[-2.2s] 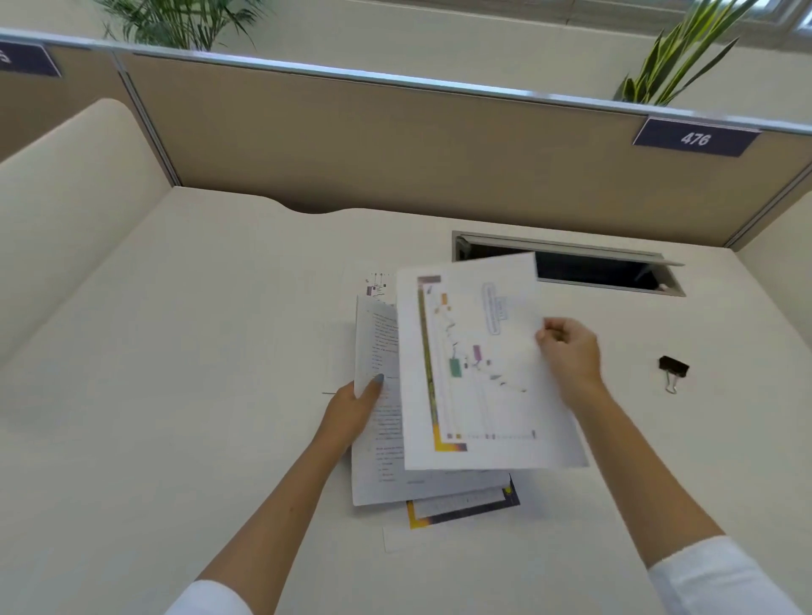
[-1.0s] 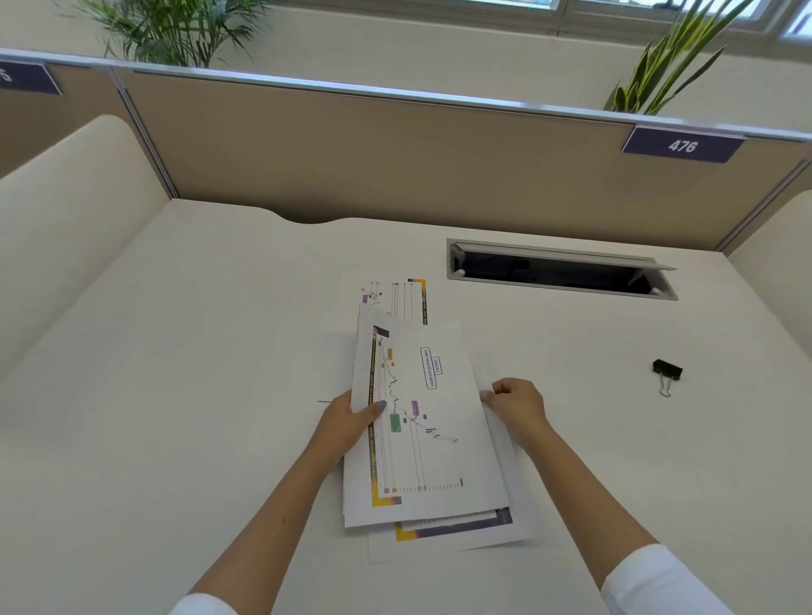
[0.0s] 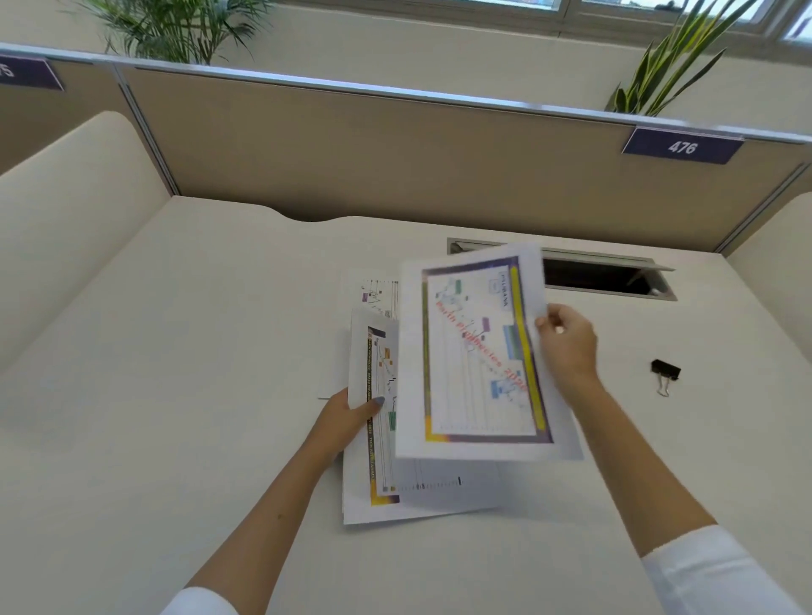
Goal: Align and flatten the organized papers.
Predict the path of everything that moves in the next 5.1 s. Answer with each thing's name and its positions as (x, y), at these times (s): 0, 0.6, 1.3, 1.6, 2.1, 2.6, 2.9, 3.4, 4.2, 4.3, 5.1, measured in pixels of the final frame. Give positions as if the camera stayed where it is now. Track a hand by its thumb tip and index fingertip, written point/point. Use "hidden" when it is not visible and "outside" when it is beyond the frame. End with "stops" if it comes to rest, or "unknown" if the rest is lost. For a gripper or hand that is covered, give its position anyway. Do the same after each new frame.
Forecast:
stack of printed papers: (387, 431) (419, 417) (472, 287) (460, 319) (454, 319) (377, 368) (362, 387) (374, 386) (381, 397) stops
purple-bordered chart sheet with red text: (482, 353) (418, 413) (475, 287) (462, 319) (456, 318) (378, 367) (362, 386) (374, 385) (382, 397) stops
chart sheet with yellow stripe: (378, 294) (378, 294) (378, 294) (378, 294) (378, 294) (378, 294) (412, 282) (453, 310) (500, 343) (498, 343) (516, 249)
academy sheet with four gray circles: hidden hidden (434, 445) (434, 445) (434, 445) (434, 445) (434, 445) (485, 415) (537, 428) stops
left hand: (382, 395)/(378, 385) (385, 395)/(382, 384) (433, 301)/(434, 280) (427, 322)/(428, 303) (424, 326)/(422, 307) (353, 358)/(348, 348) (338, 380)/(330, 374) (353, 377)/(347, 372) (357, 387)/(349, 382) (357, 387)/(349, 381) (352, 378)/(350, 378)
right hand: (542, 316)/(537, 311) (471, 372)/(465, 372) (499, 307)/(506, 279) (477, 331)/(490, 303) (472, 333)/(486, 309) (456, 334)/(454, 343) (423, 365)/(442, 342) (481, 380)/(484, 355) (511, 388)/(554, 388) (510, 385)/(554, 387) (567, 304)/(555, 316)

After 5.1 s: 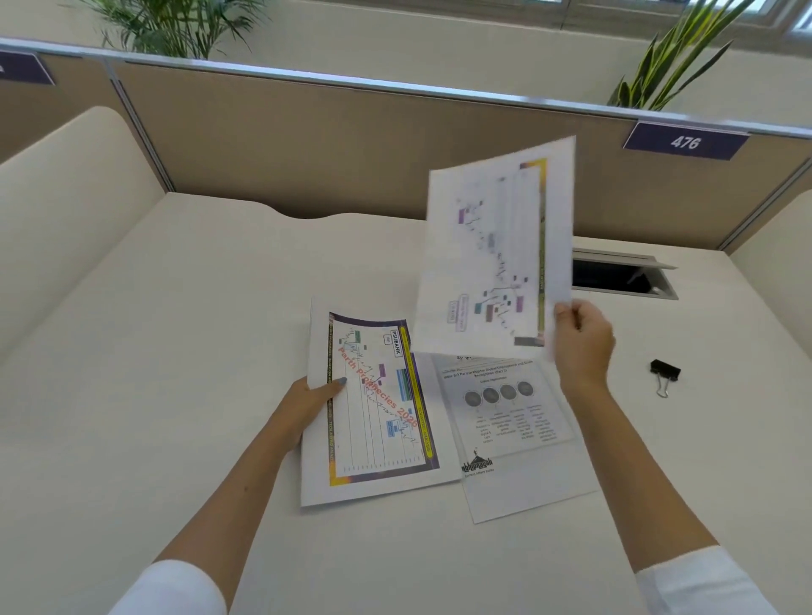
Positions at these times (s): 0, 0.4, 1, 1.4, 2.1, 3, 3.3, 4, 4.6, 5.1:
stack of printed papers: (376, 399) (375, 410) (377, 404) (378, 403) (376, 405) (387, 403) (410, 415) (453, 335) (448, 328) (444, 336)
purple-bordered chart sheet with red text: (376, 399) (375, 482) (378, 486) (380, 485) (379, 485) (369, 504) (388, 519) hidden hidden hidden
chart sheet with yellow stripe: (497, 254) (387, 388) (376, 389) (375, 389) (374, 392) (352, 484) (371, 498) hidden hidden hidden
academy sheet with four gray circles: (510, 422) (510, 422) (510, 422) (503, 418) (467, 299) (373, 383) (401, 395) (503, 298) (515, 280) (490, 313)
left hand: (345, 379)/(343, 379) (315, 349)/(338, 374) (344, 381)/(339, 380) (344, 381)/(341, 379) (338, 371)/(340, 377) (347, 387)/(350, 382) (371, 395)/(376, 387) (426, 297)/(432, 289) (422, 324)/(425, 309) (415, 345)/(417, 329)
right hand: (563, 304)/(551, 316) (459, 394)/(453, 400) (472, 390)/(469, 392) (530, 404)/(570, 399) (542, 293)/(545, 314) (443, 367)/(458, 361) (455, 387)/(448, 382) (495, 317)/(499, 301) (477, 327)/(483, 317) (463, 360)/(468, 344)

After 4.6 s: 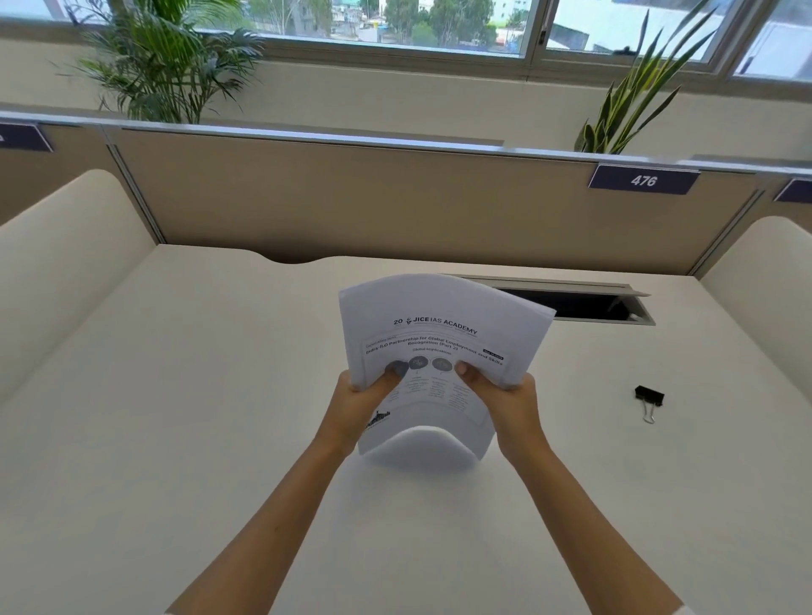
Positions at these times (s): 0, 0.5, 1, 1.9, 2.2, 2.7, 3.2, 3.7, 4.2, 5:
stack of printed papers: (431, 368) (429, 376) (438, 416) (441, 388) (446, 369) (439, 373) (430, 399) (445, 471) (427, 441) (410, 454)
academy sheet with four gray circles: (431, 368) (429, 376) (438, 416) (441, 388) (446, 369) (439, 373) (430, 400) (445, 470) (427, 441) (410, 454)
left hand: (406, 365)/(409, 350) (401, 386)/(402, 369) (389, 386)/(359, 372) (372, 380)/(380, 367) (381, 372)/(387, 356) (378, 379)/(376, 361) (377, 383)/(376, 385) (381, 413)/(379, 418) (387, 399)/(391, 397) (352, 411)/(342, 389)
right hand: (459, 366)/(464, 356) (449, 398)/(453, 382) (470, 398)/(473, 389) (542, 380)/(522, 357) (505, 376)/(504, 359) (485, 399)/(491, 374) (508, 359)/(545, 336) (473, 402)/(472, 411) (480, 412)/(470, 413) (465, 427)/(464, 422)

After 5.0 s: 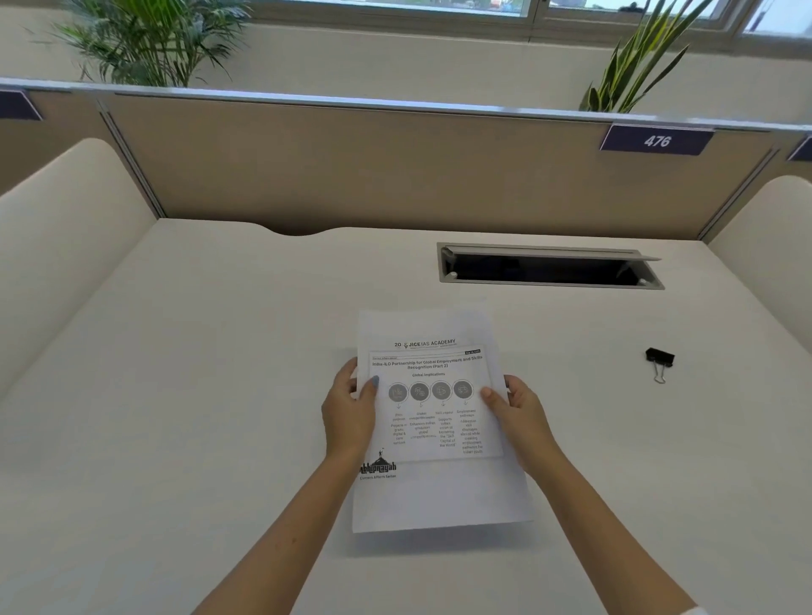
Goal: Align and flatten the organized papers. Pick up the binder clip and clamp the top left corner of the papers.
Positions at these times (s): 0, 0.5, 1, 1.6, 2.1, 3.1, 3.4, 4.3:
stack of printed papers: (434, 415) (458, 419) (465, 416) stops
academy sheet with four gray circles: (434, 415) (458, 419) (465, 416) stops
black binder clip: (660, 358) (660, 358) (660, 358) (663, 354) (644, 370) (591, 327) (581, 306) (532, 292)
left hand: (372, 376)/(360, 355) (394, 388)/(398, 396) (411, 383)/(385, 366) (606, 388)/(582, 369) (607, 391)/(584, 367) (556, 316)/(550, 319) (549, 308)/(543, 308) (525, 281)/(522, 283)
right hand: (484, 390)/(482, 385) (507, 402)/(515, 382) (517, 387)/(533, 369) (646, 366)/(641, 351) (648, 380)/(644, 368) (581, 338)/(581, 317) (559, 322)/(567, 306) (525, 321)/(528, 280)

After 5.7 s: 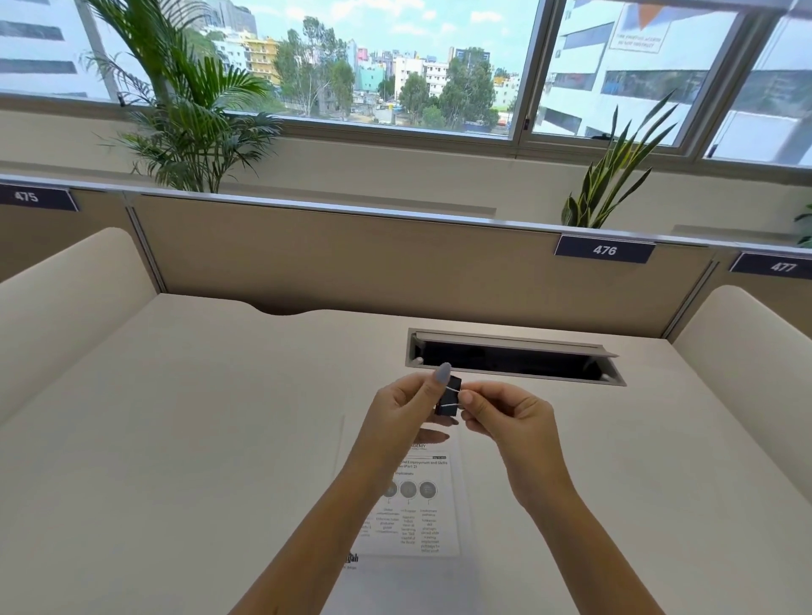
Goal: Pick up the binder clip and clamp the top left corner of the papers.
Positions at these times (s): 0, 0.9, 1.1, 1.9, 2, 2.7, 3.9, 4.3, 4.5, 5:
stack of printed papers: (401, 512) (401, 512) (401, 512) (401, 512) (401, 512) (400, 511) (423, 432) (426, 476) (430, 496) (423, 538)
academy sheet with four gray circles: (401, 512) (401, 512) (401, 512) (401, 512) (401, 512) (400, 511) (423, 432) (426, 476) (430, 496) (423, 538)
black binder clip: (448, 396) (484, 452) (487, 456) stops
left hand: (444, 372)/(458, 383) (400, 468)/(383, 443) (392, 481)/(383, 470) (384, 474)/(353, 451) (374, 464)/(342, 442) (382, 463)/(383, 471) (398, 415)/(402, 402) (377, 393)/(387, 394) (388, 413)/(396, 412) (387, 458)/(393, 452)
right hand: (464, 394)/(459, 384) (493, 437)/(480, 438) (496, 443)/(484, 445) (428, 483)/(431, 469) (428, 483)/(430, 470) (429, 480)/(430, 464) (449, 425)/(452, 415) (449, 452)/(453, 439) (454, 475)/(456, 461) (487, 475)/(482, 483)

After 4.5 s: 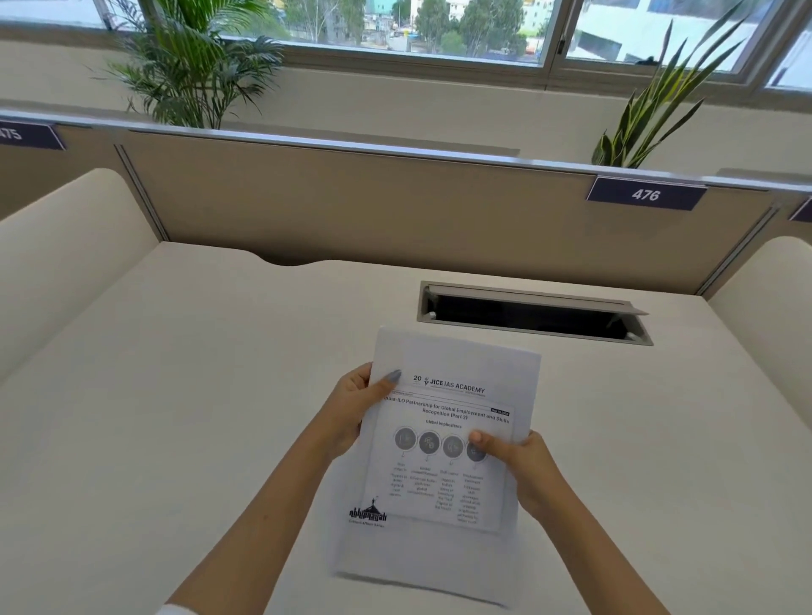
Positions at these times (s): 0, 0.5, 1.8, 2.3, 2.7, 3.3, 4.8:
stack of printed papers: (440, 459) (432, 499) (413, 517) stops
academy sheet with four gray circles: (440, 459) (432, 499) (413, 517) stops
black binder clip: (507, 420) (507, 420) (518, 421) (522, 429) (520, 441) (513, 451) (517, 437)
left hand: (397, 374)/(406, 372) (396, 417)/(402, 411) (388, 431)/(395, 431) stops
right hand: (466, 439)/(468, 424) (501, 438)/(495, 445) (524, 417)/(526, 406) (526, 433)/(533, 429) (532, 434)/(533, 424) (516, 440)/(527, 447) (523, 434)/(525, 419)

